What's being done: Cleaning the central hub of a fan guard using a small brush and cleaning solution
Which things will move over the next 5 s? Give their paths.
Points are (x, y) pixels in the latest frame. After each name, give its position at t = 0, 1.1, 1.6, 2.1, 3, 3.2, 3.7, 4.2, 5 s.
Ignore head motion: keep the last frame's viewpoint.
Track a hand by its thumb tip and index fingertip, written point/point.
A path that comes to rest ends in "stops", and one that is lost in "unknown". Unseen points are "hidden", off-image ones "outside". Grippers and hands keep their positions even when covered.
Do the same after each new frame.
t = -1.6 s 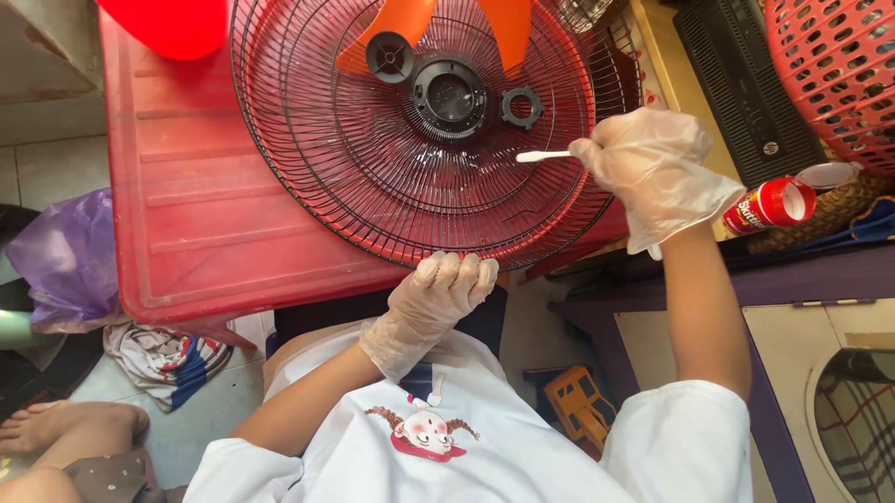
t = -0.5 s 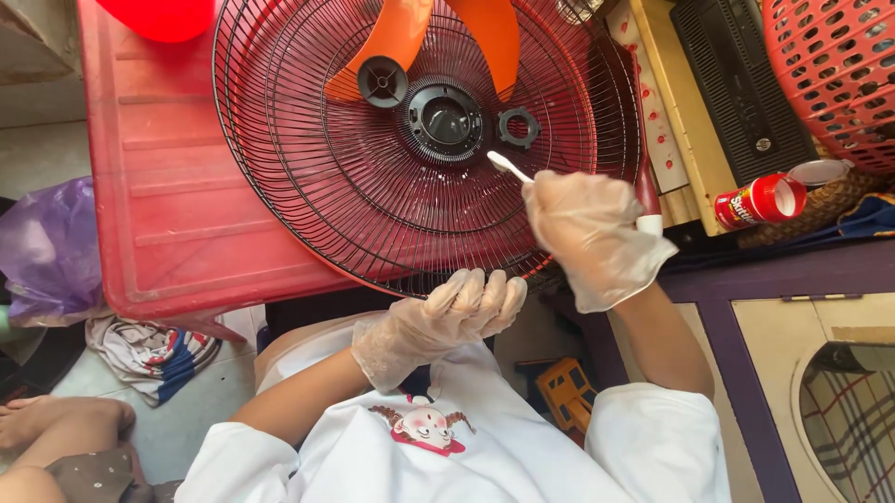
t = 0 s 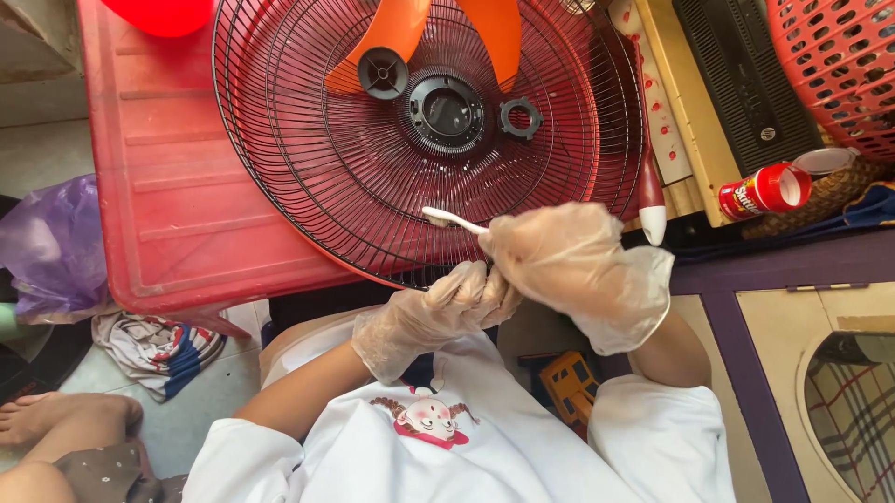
white toothbrush: (460, 222) (439, 212) (459, 181) (447, 171) (466, 163) (460, 182) (458, 219) (460, 165) (459, 158)
left hand: (498, 289)/(509, 272) (491, 298)/(494, 268) (483, 291)/(479, 270) (481, 287)/(477, 275) (458, 292)/(474, 271) (459, 285)/(479, 268) (459, 284)/(476, 270) (455, 291)/(474, 269) (452, 286)/(468, 267)
right hand: (499, 245)/(520, 253) (484, 224)/(490, 239) (491, 209)/(488, 218) (488, 189)/(482, 215) (494, 189)/(498, 227) (496, 201)/(502, 238) (494, 230)/(504, 265) (501, 178)/(498, 203) (502, 164)/(499, 176)

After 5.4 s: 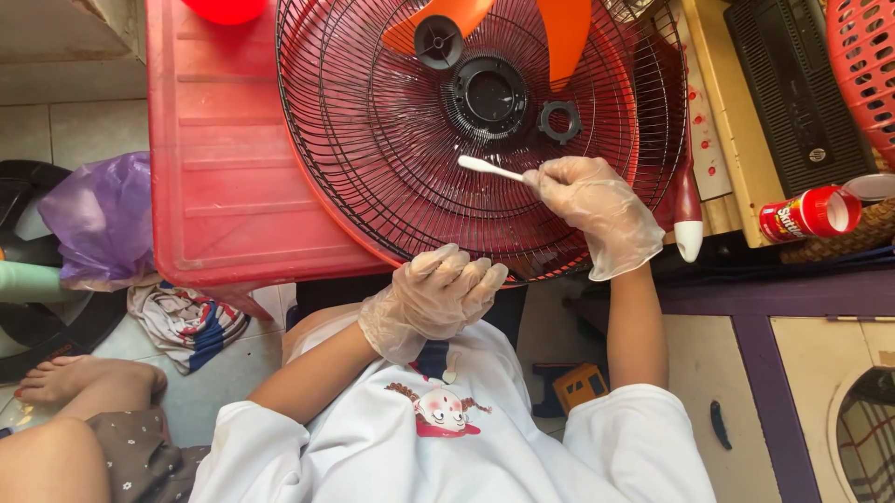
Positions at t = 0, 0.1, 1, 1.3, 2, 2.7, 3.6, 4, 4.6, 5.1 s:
white toothbrush: (495, 169) (493, 179) (501, 149) (532, 149) (490, 139) (498, 159) (520, 122) (532, 116) (533, 111) (479, 167)
black wire fan guard: (487, 95) (487, 96) (447, 99) (474, 101) (426, 95) (452, 111) (473, 82) (476, 84) (477, 79) (480, 78)
black plastic ring nut: (559, 122) (559, 122) (559, 122) (559, 122) (559, 122) (559, 122) (584, 16) (553, 132) stops
left hand: (491, 271)/(502, 265) (491, 272)/(503, 266) (472, 259)/(476, 255) (495, 259)/(503, 256) (468, 253)/(474, 244) (480, 271)/(488, 262) (485, 260)/(497, 241) (479, 261)/(492, 242) stops
right hand: (540, 174)/(539, 199) (536, 182)/(535, 203) (541, 158)/(545, 167) (568, 161)/(570, 178) (526, 143)/(529, 153) (533, 164)/(546, 175) (566, 116)/(577, 148) (560, 134)/(562, 170) (569, 127)/(566, 158) (523, 177)/(520, 199)

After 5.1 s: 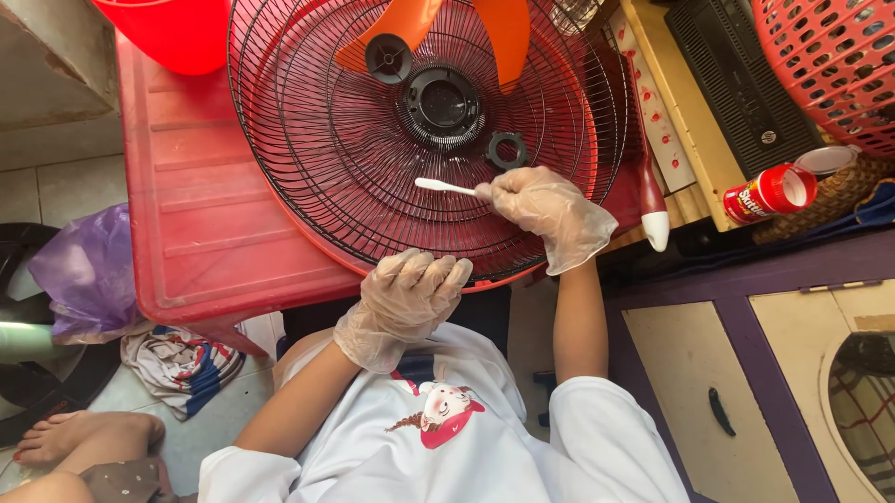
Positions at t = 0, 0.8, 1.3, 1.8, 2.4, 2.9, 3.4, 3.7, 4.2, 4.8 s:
white toothbrush: (450, 187) (453, 150) (494, 134) (472, 150) (476, 149) (467, 151) (466, 153) (463, 150) (456, 191) (460, 173)
left hand: (457, 280)/(469, 255) (459, 277)/(469, 253) (465, 267)/(457, 264) (470, 264)/(457, 263) (465, 266)/(452, 265) (467, 267)/(455, 265) (463, 266)/(452, 267) (461, 267)/(453, 266) (466, 269)/(456, 266) (469, 269)/(453, 267)
right hand: (493, 193)/(492, 214) (495, 155)/(497, 183) (523, 137)/(531, 174) (508, 158)/(512, 196) (507, 155)/(513, 194) (505, 158)/(509, 195) (503, 161)/(508, 193) (501, 160)/(509, 195) (498, 194)/(499, 211) (501, 185)/(500, 199)

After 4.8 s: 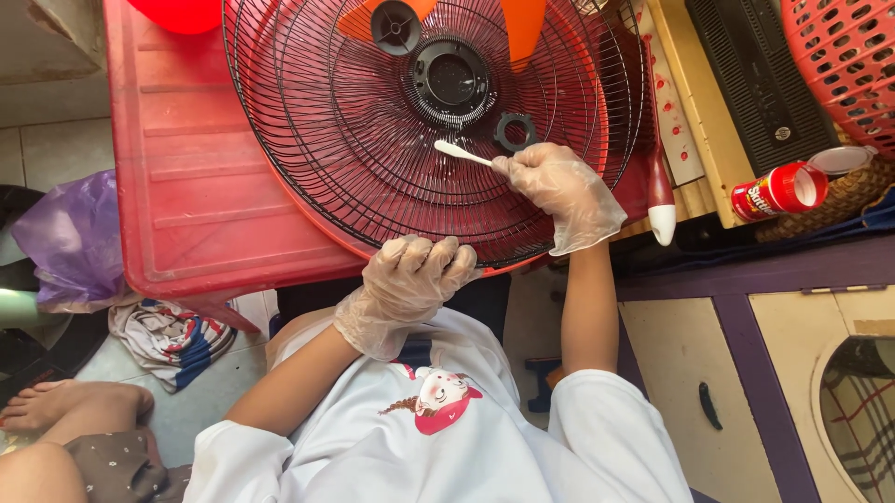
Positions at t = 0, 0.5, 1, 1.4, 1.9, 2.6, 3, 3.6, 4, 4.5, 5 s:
white toothbrush: (468, 155) (464, 189) (469, 139) (491, 106) (468, 132) (456, 154) (439, 172) (457, 127) (463, 120) (437, 162) (456, 139)
left hand: (477, 255)/(460, 253) (472, 251)/(458, 252) (466, 247)/(460, 250) (468, 249)/(463, 248) (467, 253)/(463, 247) (462, 258)/(471, 240) stops
right hand: (510, 170)/(509, 185) (507, 196)/(508, 215) (505, 138)/(519, 173) (529, 115)/(538, 149) (509, 135)/(523, 170) (496, 156)/(497, 169) (490, 176)/(484, 186) (507, 139)/(507, 166) (522, 135)/(505, 146) (488, 165)/(486, 174) (507, 146)/(506, 161)

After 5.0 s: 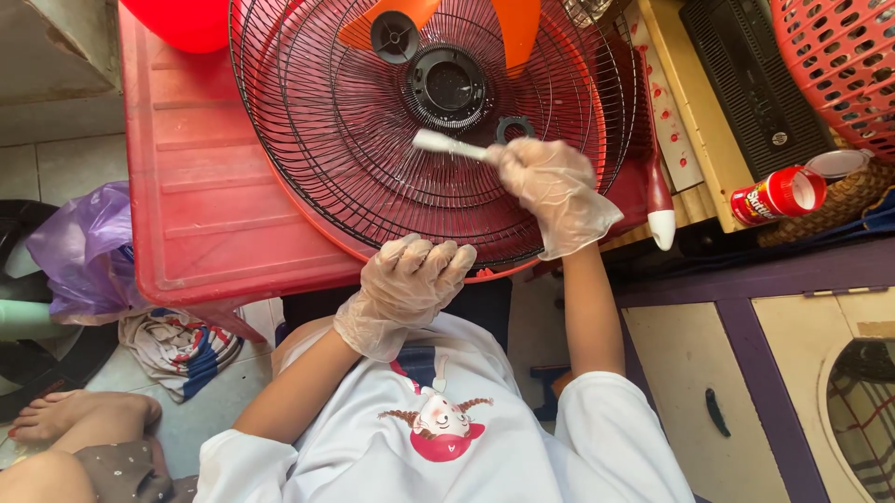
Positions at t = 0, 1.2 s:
white toothbrush: (456, 147) (432, 181)
right hand: (506, 153)/(506, 167) (481, 179)/(492, 210)

